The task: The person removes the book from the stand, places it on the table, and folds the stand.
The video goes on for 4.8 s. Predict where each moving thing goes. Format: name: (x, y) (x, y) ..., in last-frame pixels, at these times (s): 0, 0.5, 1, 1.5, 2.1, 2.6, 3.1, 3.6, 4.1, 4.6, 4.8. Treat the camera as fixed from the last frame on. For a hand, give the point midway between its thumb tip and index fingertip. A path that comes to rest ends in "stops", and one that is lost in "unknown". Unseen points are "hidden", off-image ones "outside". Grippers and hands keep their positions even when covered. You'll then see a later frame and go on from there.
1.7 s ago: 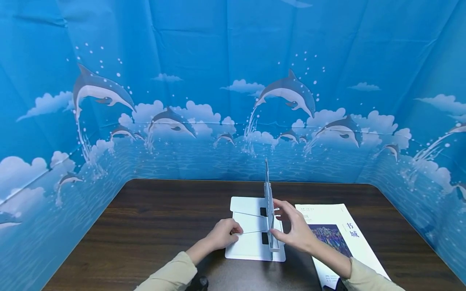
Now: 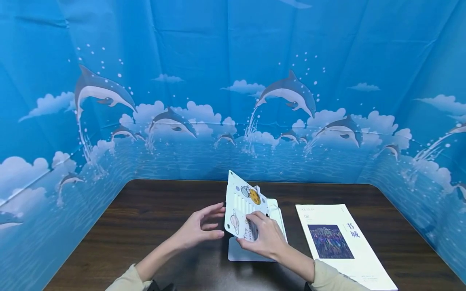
white folding book stand with space cartoons: (251, 220) (249, 220) (247, 221) (246, 223) stops
left hand: (219, 217) (216, 223) (214, 226) (208, 233) (205, 242) (204, 246) stops
right hand: (235, 228) (231, 231) (230, 233) (238, 239) (250, 248) unknown

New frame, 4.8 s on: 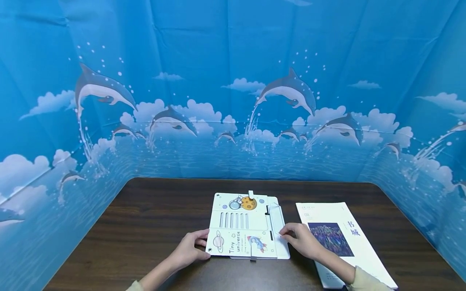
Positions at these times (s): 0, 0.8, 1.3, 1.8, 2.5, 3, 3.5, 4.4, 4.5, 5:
right hand: (275, 236) (273, 236) (272, 237) (270, 238) (247, 252) (249, 249) (249, 249) (247, 224) (248, 214) (247, 196)

